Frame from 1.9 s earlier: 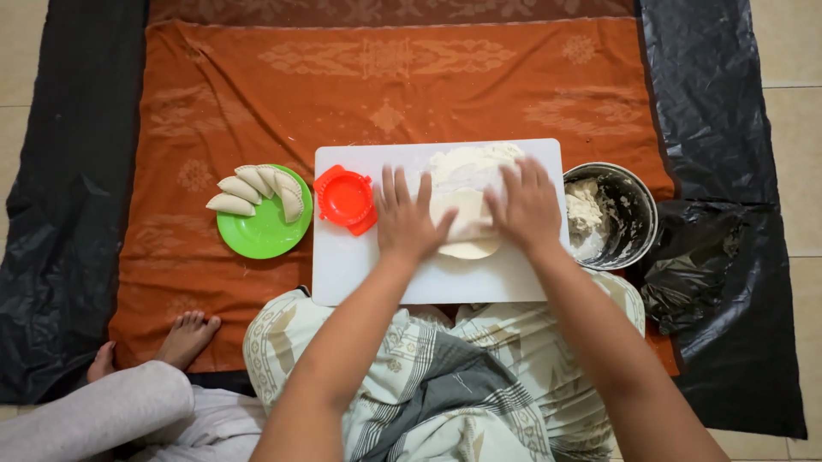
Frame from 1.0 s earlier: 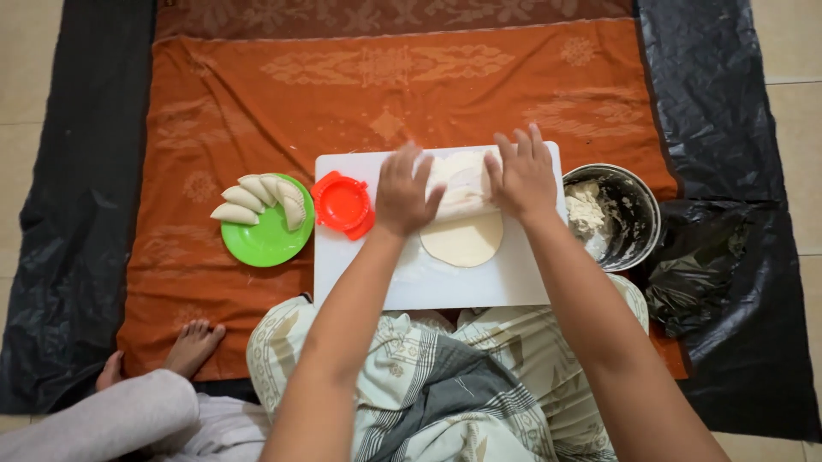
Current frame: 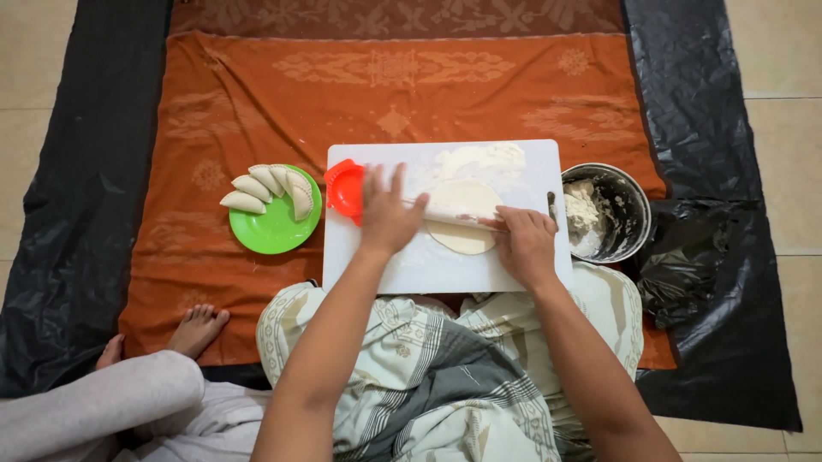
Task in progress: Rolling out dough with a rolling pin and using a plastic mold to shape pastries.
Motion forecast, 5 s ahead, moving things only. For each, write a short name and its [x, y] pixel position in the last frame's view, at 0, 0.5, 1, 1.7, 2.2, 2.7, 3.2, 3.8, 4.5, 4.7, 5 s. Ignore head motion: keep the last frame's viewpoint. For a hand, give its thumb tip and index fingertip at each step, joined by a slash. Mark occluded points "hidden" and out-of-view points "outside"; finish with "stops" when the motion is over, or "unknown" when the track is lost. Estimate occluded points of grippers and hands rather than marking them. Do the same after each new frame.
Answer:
floury wooden rolling pin: [460, 216] [476, 163] [475, 163] [480, 170] stops
red plastic pastry mold: [347, 190] [347, 190] [348, 194] [359, 198] [388, 212] [471, 230] hidden hidden hidden hidden hidden
dough round shaped into a pastry: [464, 217] [464, 217] [464, 217] [458, 222] [491, 224] [530, 223] [473, 224] stops
left hand: [428, 199]/[401, 167] [335, 186]/[312, 177] [346, 191]/[330, 178] [350, 205]/[341, 191] [376, 225]/[369, 214] [462, 242]/[440, 224] [455, 226]/[444, 210] [441, 233]/[428, 216] [434, 237]/[425, 220] stops
right hand: [497, 233]/[497, 208] [505, 184]/[504, 164] [504, 189]/[509, 170] [479, 212]/[495, 199] [517, 216]/[519, 214] [545, 220]/[561, 187] [487, 230]/[493, 202] [493, 229]/[500, 215] [498, 231]/[504, 220] stops

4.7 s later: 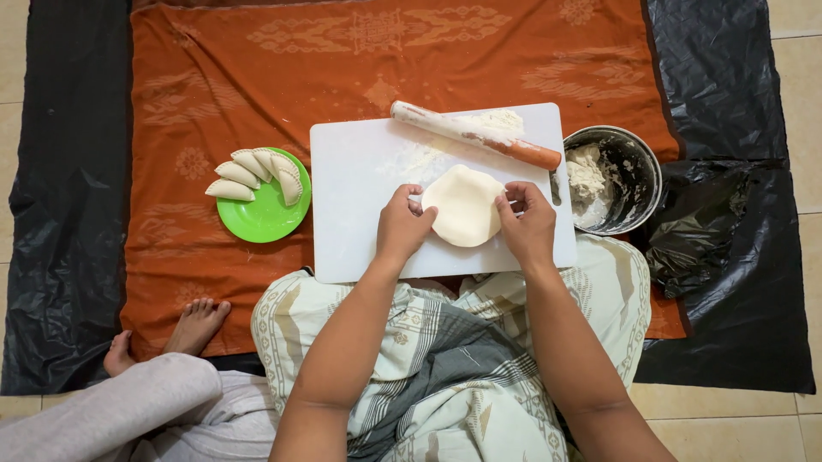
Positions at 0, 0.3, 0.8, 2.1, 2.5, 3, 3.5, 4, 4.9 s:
dough round shaped into a pastry: [464, 205] [463, 206] [461, 206] [464, 220] [466, 229] [462, 232] [464, 225] [461, 210] [463, 201]
left hand: [432, 212]/[421, 195] [432, 212]/[420, 197] [422, 209]/[412, 196] [456, 216]/[446, 202] [464, 222]/[455, 211] [461, 219]/[455, 207] [461, 216]/[450, 206] [456, 218]/[436, 201] [460, 219]/[437, 189]
right hand: [501, 201]/[507, 190] [500, 201]/[506, 191] [468, 234]/[465, 204] [475, 217]/[499, 180] [470, 220]/[491, 186] [467, 224]/[486, 185] [468, 218]/[499, 178] [474, 213]/[499, 175] [463, 225]/[501, 173]

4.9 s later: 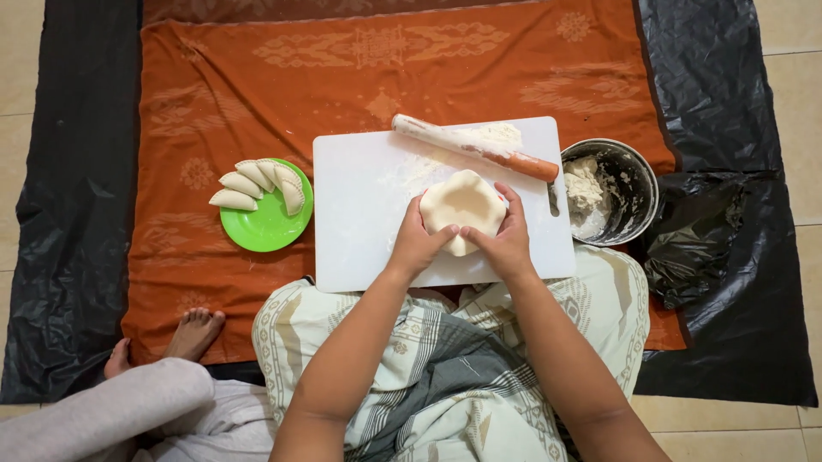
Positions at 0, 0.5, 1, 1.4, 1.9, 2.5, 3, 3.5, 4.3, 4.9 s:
dough round shaped into a pastry: [462, 209] [463, 205] [461, 226] [463, 243] [466, 247] [465, 247] [462, 245] [462, 233] [460, 206] [458, 210]
left hand: [459, 227]/[437, 197] [462, 228]/[436, 198] [453, 225]/[436, 208] [457, 226]/[449, 217] [462, 227]/[457, 220] [461, 227]/[460, 222] [454, 217]/[455, 218] [454, 217]/[447, 216] [465, 234]/[438, 199] [451, 226]/[435, 202]
right hand: [462, 233]/[500, 182] [469, 232]/[505, 182] [478, 226]/[496, 186] [469, 229]/[489, 191] [467, 230]/[488, 193] [471, 227]/[488, 193] [473, 222]/[484, 194] [482, 215]/[493, 186] [467, 236]/[496, 177] [465, 239]/[491, 182]

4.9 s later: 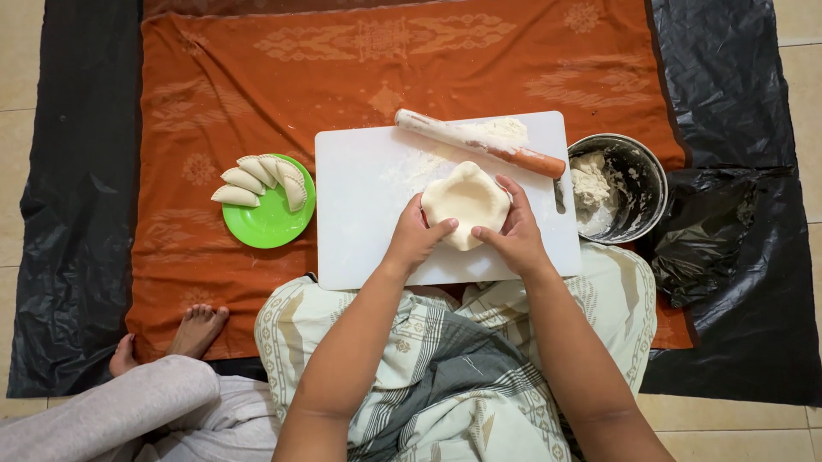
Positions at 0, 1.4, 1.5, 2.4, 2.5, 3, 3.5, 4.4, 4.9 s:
red plastic pastry mold: hidden [464, 222] [467, 225] [461, 230] [460, 229] [456, 227] [456, 228] [429, 195] [449, 211]
dough round shaped into a pastry: [465, 204] [468, 204] [471, 206] [480, 226] [475, 226] [465, 223] hidden hidden hidden
dough trimmings: hidden hidden hidden hidden hidden hidden [472, 226] [449, 246] [449, 246]
left hand: [457, 221]/[441, 196] [466, 229]/[452, 189] [471, 234]/[454, 196] [484, 238]/[477, 222] [476, 242]/[469, 223] [465, 237]/[461, 222] [469, 238]/[464, 223] [416, 194]/[410, 176] [447, 204]/[431, 178]
right hand: [472, 233]/[499, 175] [510, 211]/[497, 181] [526, 216]/[503, 183] [490, 252]/[474, 197] [457, 254]/[467, 200] [472, 226]/[479, 213] [470, 230]/[477, 213] [456, 232]/[462, 206] [474, 215]/[472, 215]

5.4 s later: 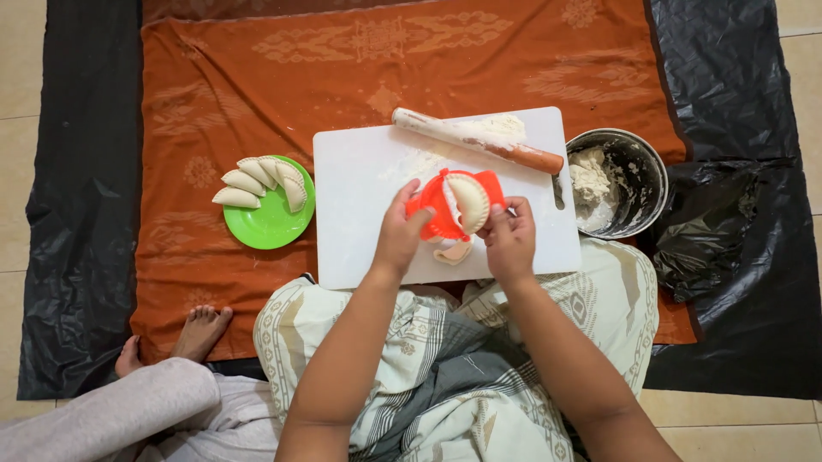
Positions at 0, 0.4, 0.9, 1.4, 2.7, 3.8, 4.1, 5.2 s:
red plastic pastry mold: [455, 205] [465, 202] [457, 206] [466, 193] [474, 193] [338, 159] [342, 162] [349, 141]
dough round shaped into a pastry: [467, 203] [455, 206] [444, 213] [317, 176] [300, 205] [296, 195] stops
dough trimmings: [451, 252] [451, 252] [451, 252] [451, 252] [451, 252] [432, 245] [433, 245] [450, 199]
left hand: [431, 211]/[416, 181] [457, 217]/[438, 189] [461, 222]/[434, 192] [316, 162]/[316, 151] [300, 196]/[296, 197] [335, 163]/[328, 165] [331, 169]/[312, 165] [375, 174]/[360, 154]
right hand: [501, 208]/[500, 206] [479, 213]/[486, 212] [470, 221]/[475, 221] [504, 200]/[508, 198] [513, 197]/[517, 196] [451, 264]/[420, 225] [440, 251]/[425, 237] [457, 207]/[451, 182]

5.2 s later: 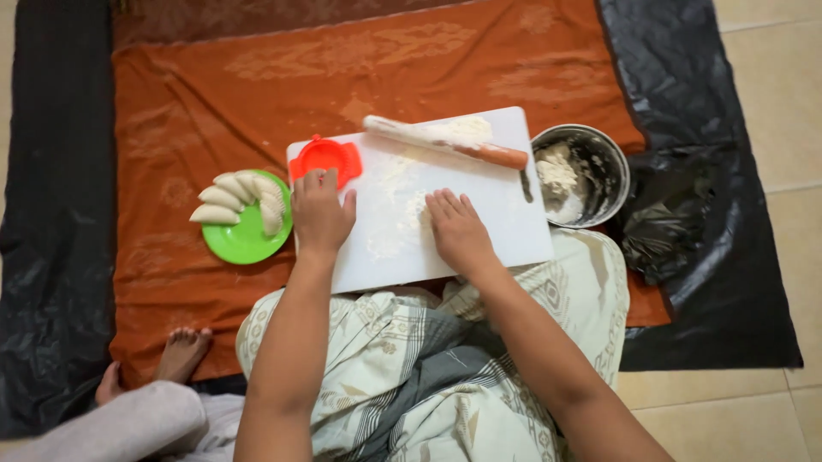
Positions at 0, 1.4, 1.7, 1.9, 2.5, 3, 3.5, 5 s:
dough trimmings: [428, 213] [442, 202] stops
rough lump of dough: [556, 171] [545, 158] [546, 165] [552, 167] [556, 170] [557, 178] [555, 170] [555, 189]
left hand: [352, 194]/[336, 175] [451, 251]/[448, 223] [452, 251]/[448, 225] [451, 250]/[447, 225] stops
right hand: [435, 221]/[428, 197] [527, 172]/[562, 149] [530, 173]/[551, 162] [544, 174]/[570, 153] [549, 178]/[563, 168] [564, 169]/[570, 157] [554, 186]/[559, 161] [555, 208]/[568, 185]

